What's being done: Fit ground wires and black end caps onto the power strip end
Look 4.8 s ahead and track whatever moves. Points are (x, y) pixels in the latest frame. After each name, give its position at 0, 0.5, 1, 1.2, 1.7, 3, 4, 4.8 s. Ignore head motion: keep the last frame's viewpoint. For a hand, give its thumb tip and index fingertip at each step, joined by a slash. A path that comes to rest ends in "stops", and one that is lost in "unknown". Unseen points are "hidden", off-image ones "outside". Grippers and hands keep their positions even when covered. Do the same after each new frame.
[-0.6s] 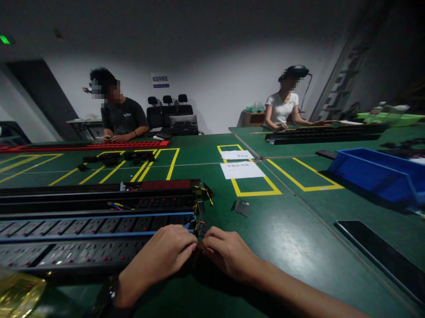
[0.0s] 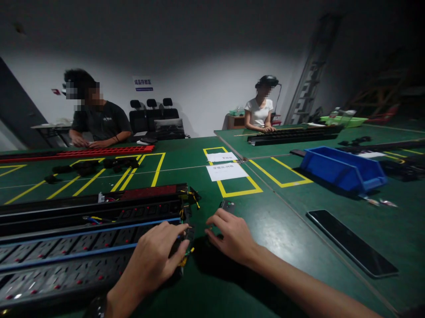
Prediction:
flat black end cap: (189, 234) (184, 240) (231, 224) (225, 226) hidden (232, 233) stops
black end cap with ground wire: (186, 214) (186, 214) (186, 214) (186, 214) (184, 221) (230, 215) stops
black end cap with ground wire: (193, 195) (193, 195) (193, 195) (193, 195) (193, 195) (193, 195) (193, 195) (182, 202)
left hand: (184, 241)/(190, 230) (171, 232)/(176, 231) (173, 231)/(178, 232) (175, 229)/(178, 225) (162, 225)/(167, 223) (163, 228)/(169, 228) stops
right hand: (209, 229)/(207, 227) (189, 258)/(178, 231) (241, 229)/(232, 225) (232, 244)/(230, 237) (184, 226)/(183, 225) (240, 198)/(238, 201) (195, 199)/(199, 203) (180, 207)/(181, 208)

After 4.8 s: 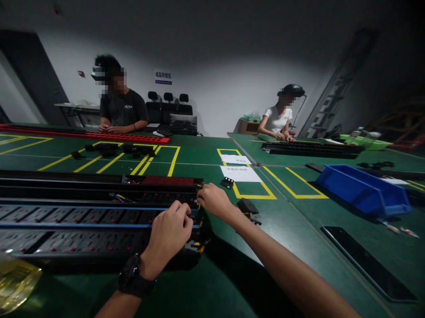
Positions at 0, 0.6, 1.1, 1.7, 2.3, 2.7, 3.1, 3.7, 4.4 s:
black end cap with ground wire: (199, 193) (242, 207) stops
right hand: (198, 198)/(197, 199) (240, 200)/(236, 203) (259, 201)/(255, 198) (262, 196)/(259, 200) (270, 195)/(270, 198) (270, 197)/(269, 198) stops

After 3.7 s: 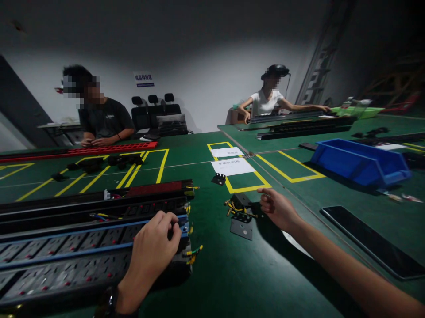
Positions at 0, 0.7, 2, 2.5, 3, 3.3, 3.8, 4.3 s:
right hand: (261, 189)/(260, 191) (258, 190)/(261, 192) (239, 216)/(236, 212) (240, 212)/(239, 213) (241, 210)/(241, 212) (241, 210)/(241, 211) (239, 212)/(241, 214) (242, 208)/(242, 208)

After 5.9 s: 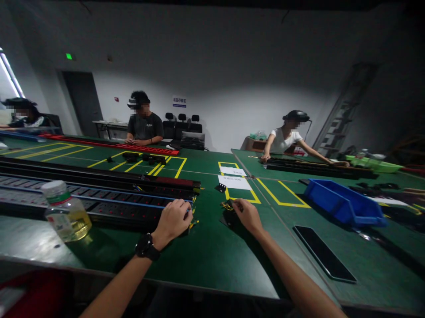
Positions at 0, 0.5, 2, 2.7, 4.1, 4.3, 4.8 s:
left hand: (188, 210)/(188, 212) (195, 223)/(196, 221) (193, 225)/(195, 222) (195, 230)/(197, 226) (193, 229)/(192, 227) stops
right hand: (234, 204)/(233, 204) (236, 202)/(234, 202) (212, 210)/(214, 212) (205, 220)/(202, 219) (202, 223)/(195, 225) (202, 224)/(196, 225) (201, 224)/(197, 228)

